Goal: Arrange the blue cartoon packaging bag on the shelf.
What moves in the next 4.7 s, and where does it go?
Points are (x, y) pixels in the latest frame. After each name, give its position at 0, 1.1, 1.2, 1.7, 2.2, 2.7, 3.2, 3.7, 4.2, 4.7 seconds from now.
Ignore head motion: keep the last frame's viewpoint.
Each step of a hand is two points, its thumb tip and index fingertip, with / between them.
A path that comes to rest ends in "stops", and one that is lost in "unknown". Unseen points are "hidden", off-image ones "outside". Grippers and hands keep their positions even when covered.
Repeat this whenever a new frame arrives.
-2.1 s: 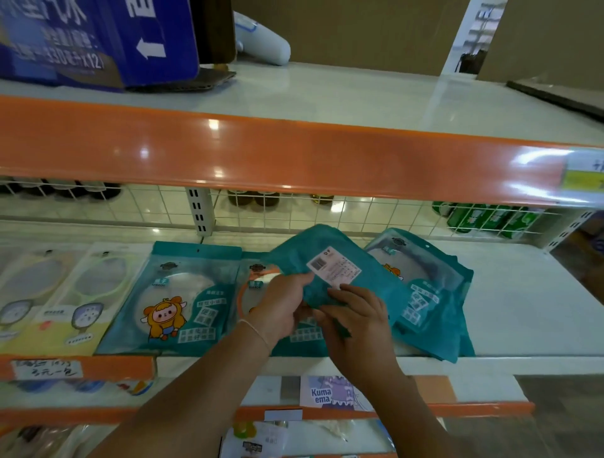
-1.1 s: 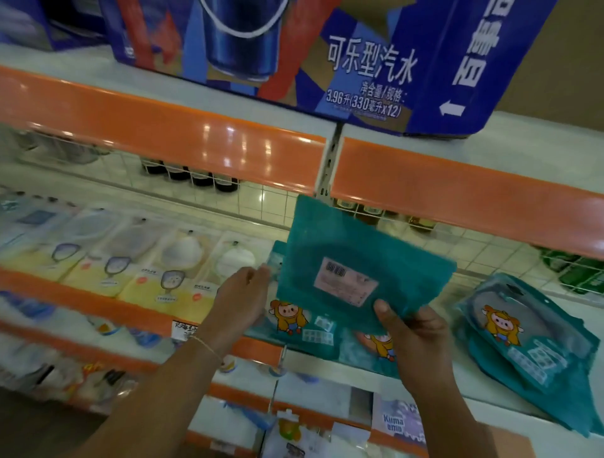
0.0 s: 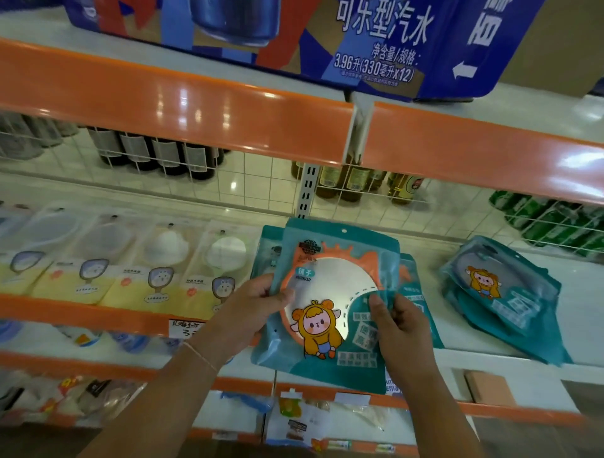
teal cartoon bag with orange mirror: (330, 304) (403, 294) (401, 293) (392, 293) (393, 292) (394, 291) (394, 291) (393, 291) (391, 288) (389, 290)
left hand: (293, 292)/(293, 300) (348, 291)/(340, 303) (352, 292)/(342, 304) (347, 315)/(342, 298) (375, 314)/(356, 274) (376, 306)/(344, 274) (372, 303)/(344, 274) (373, 304)/(337, 268) (341, 318)/(334, 280) (347, 317)/(333, 282)
right hand: (373, 296)/(368, 310) (421, 289)/(420, 282) (419, 288)/(418, 283) (410, 298)/(416, 284) (408, 297)/(413, 286) (399, 295)/(411, 282) (410, 296)/(413, 289) (410, 294)/(416, 284) (355, 307)/(380, 276) (354, 321)/(379, 284)

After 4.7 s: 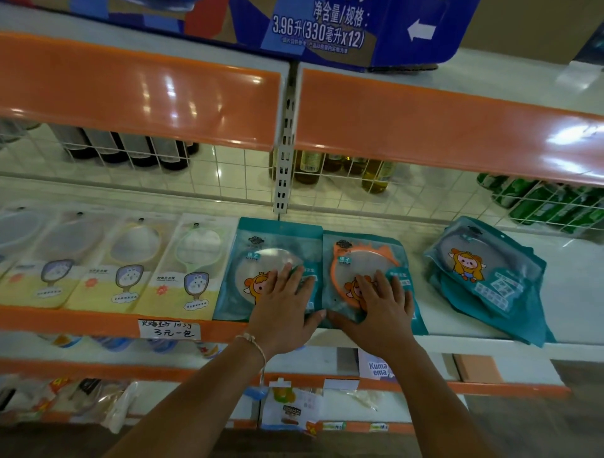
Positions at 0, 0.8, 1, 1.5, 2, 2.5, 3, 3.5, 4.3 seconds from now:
teal cartoon bag with dark blue mirror: (484, 266) (484, 266) (488, 263) (483, 267) (485, 260) (394, 255) (326, 263) (349, 265) (437, 274)
teal cartoon bag with yellow mirror: hidden hidden hidden hidden (507, 288) (507, 288) (507, 288) (507, 288) (571, 282)
left hand: (325, 308)/(312, 272) (378, 283)/(372, 269) (431, 281)/(425, 266) (466, 249)/(457, 246) (452, 245)/(448, 246) (371, 267)/(375, 269) (291, 279)/(296, 270) (318, 271)/(322, 265) (420, 281)/(420, 274)
right hand: (332, 312)/(360, 271) (410, 279)/(416, 267) (466, 280)/(472, 271) (515, 288)/(523, 277) (524, 273)/(548, 252) (434, 274)/(431, 260) (357, 277)/(354, 271) (422, 267)/(420, 259) (480, 288)/(475, 277)

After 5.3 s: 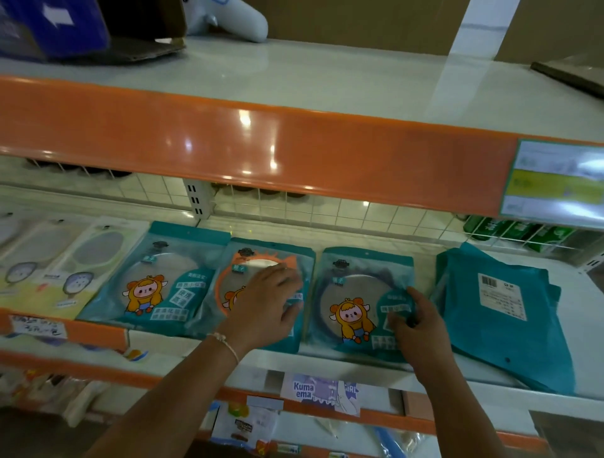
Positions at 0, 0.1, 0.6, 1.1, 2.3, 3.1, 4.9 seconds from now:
teal cartoon bag with dark blue mirror: (362, 302) (359, 305) (354, 304) (353, 303) (352, 301) (328, 290) (328, 290)
teal cartoon bag with yellow mirror: (503, 314) (503, 314) (503, 314) (503, 314) (503, 314) (503, 312) (353, 309)
left hand: (301, 301)/(301, 282) (301, 316)/(302, 290) (302, 314)/(301, 284) (305, 311)/(302, 286) (310, 308)/(310, 285) (462, 312)/(455, 300) (300, 259)/(316, 280)
right hand: (393, 317)/(406, 287) (389, 320)/(399, 290) (357, 325)/(377, 302) (341, 318)/(365, 293) (338, 310)/(361, 292) (500, 317)/(530, 313) (394, 303)/(383, 302)

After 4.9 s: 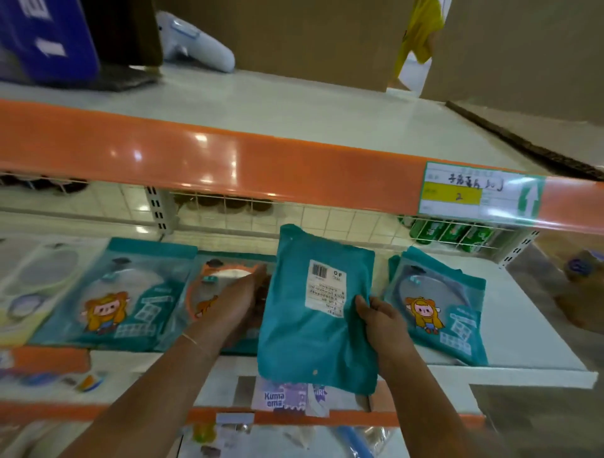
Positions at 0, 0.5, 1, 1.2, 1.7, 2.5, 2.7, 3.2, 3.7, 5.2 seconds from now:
teal cartoon bag with yellow mirror: (319, 310) (333, 318) (308, 293) (296, 285) (336, 307) (383, 304) (398, 307) (448, 312) (451, 321) (443, 309)
teal cartoon bag with dark blue mirror: (438, 304) (438, 304) (438, 304) (438, 304) (438, 304) (471, 301) (480, 303) (515, 309) (529, 310) (518, 311)
left hand: (269, 266)/(284, 284) (267, 272)/(272, 264) (251, 279)/(260, 271) (254, 302)/(260, 284) (300, 309)/(294, 307) (336, 305)/(336, 299) (349, 307)/(344, 302) (396, 305)/(391, 299) (399, 315)/(377, 317) (384, 323)/(355, 293)

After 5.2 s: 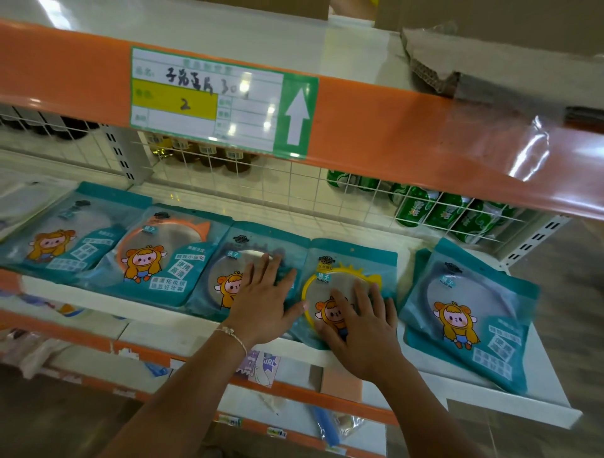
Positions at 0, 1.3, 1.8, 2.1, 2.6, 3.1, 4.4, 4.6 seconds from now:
teal cartoon bag with dark blue mirror: (472, 314) (490, 314) (485, 313) (481, 312) (504, 312) (447, 281) (256, 273) (247, 273)
left hand: (306, 300)/(295, 266) (406, 288)/(402, 272) (443, 317)/(438, 309) (440, 320)/(438, 310) (447, 297)/(441, 280) (376, 252)/(368, 275) (186, 285)/(194, 263) (187, 282)/(195, 263)
right hand: (322, 320)/(333, 287) (428, 299)/(437, 298) (500, 324)/(519, 318) (507, 323)/(520, 313) (564, 317)/(580, 298) (515, 283)/(487, 282) (288, 269)/(290, 278) (279, 267)/(281, 275)

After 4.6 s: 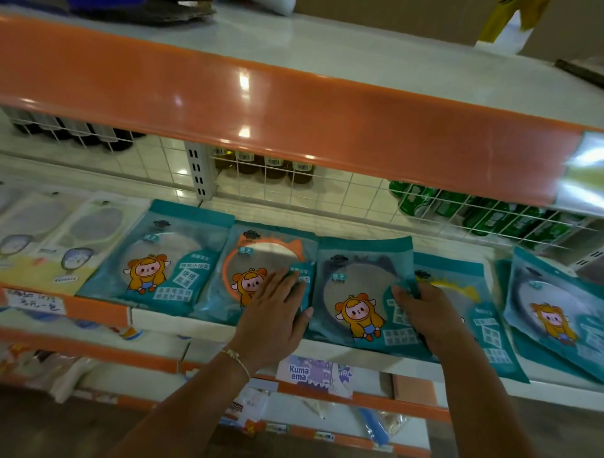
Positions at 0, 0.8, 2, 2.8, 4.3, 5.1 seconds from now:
left hand: (309, 308)/(301, 285) (313, 309)/(307, 289) (329, 310)/(322, 319) (337, 315)/(328, 278) (340, 326)/(337, 280) (337, 331)/(327, 280)
right hand: (393, 287)/(392, 294) (391, 291)/(402, 293) (396, 288)/(400, 292) (348, 304)/(367, 282) (341, 312)/(363, 278) (339, 310)/(357, 278)

